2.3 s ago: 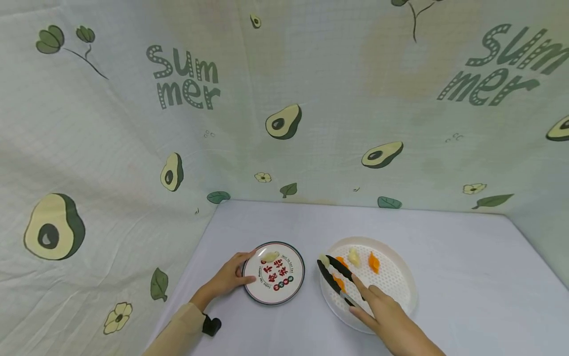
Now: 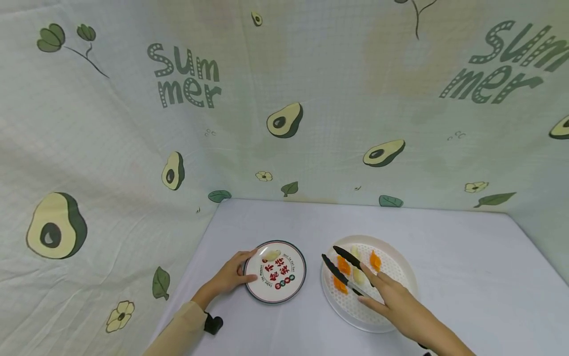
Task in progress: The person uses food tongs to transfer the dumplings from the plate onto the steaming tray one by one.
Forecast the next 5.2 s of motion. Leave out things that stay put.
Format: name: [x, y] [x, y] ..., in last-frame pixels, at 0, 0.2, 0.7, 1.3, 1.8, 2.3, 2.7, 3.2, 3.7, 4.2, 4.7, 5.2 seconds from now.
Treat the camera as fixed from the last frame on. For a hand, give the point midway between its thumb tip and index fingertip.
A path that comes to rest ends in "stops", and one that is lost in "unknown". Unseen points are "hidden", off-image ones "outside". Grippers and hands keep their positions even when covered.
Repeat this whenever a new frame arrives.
metal food tongs with black tips: [357, 279] [346, 277] [310, 272] [303, 260] [297, 256] [297, 258] [298, 257] [310, 255] [327, 249] [354, 256] [387, 268] [405, 286]
pale white dumpling: [272, 255] [272, 255] [272, 255] [272, 255] [272, 255] [272, 255] [271, 254] [280, 250] [295, 242] [318, 244] [346, 253] [364, 270]
right hand: [362, 284] [350, 281] [317, 278] [307, 264] [301, 261] [301, 262] [301, 263] [312, 259] [332, 254] [363, 260] [396, 273] [414, 292]

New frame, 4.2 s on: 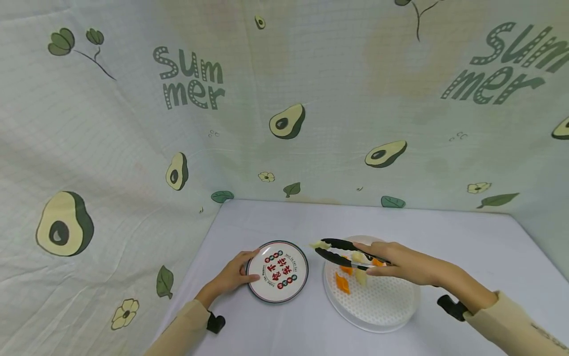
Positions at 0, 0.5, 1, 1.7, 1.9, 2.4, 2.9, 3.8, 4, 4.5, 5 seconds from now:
metal food tongs with black tips: [356, 256] [389, 268] [407, 286] [408, 305] [406, 306] [404, 306] [397, 293] [347, 284] [331, 283] [301, 286] [292, 287]
pale white dumpling: [320, 244] [348, 253] [366, 270] [370, 295] [367, 297] [366, 302] stops
right hand: [364, 260] [398, 272] [416, 292] [420, 312] [418, 313] [416, 313] [411, 296] [354, 289] [337, 289] [306, 291] [295, 294]

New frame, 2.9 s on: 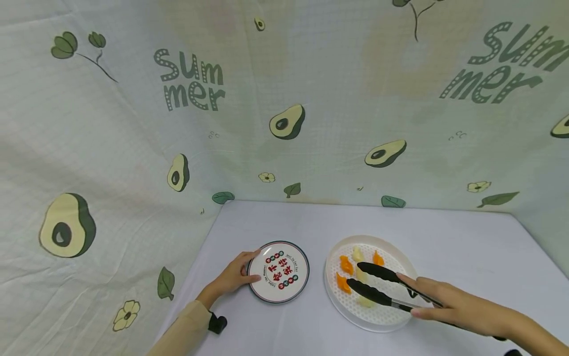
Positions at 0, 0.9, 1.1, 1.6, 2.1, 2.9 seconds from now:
metal food tongs with black tips: [397, 292] [347, 283] [332, 282] [302, 285] [293, 287] [293, 284]
right hand: [411, 295] [355, 288] [338, 288] [306, 290] [296, 293] [296, 292]

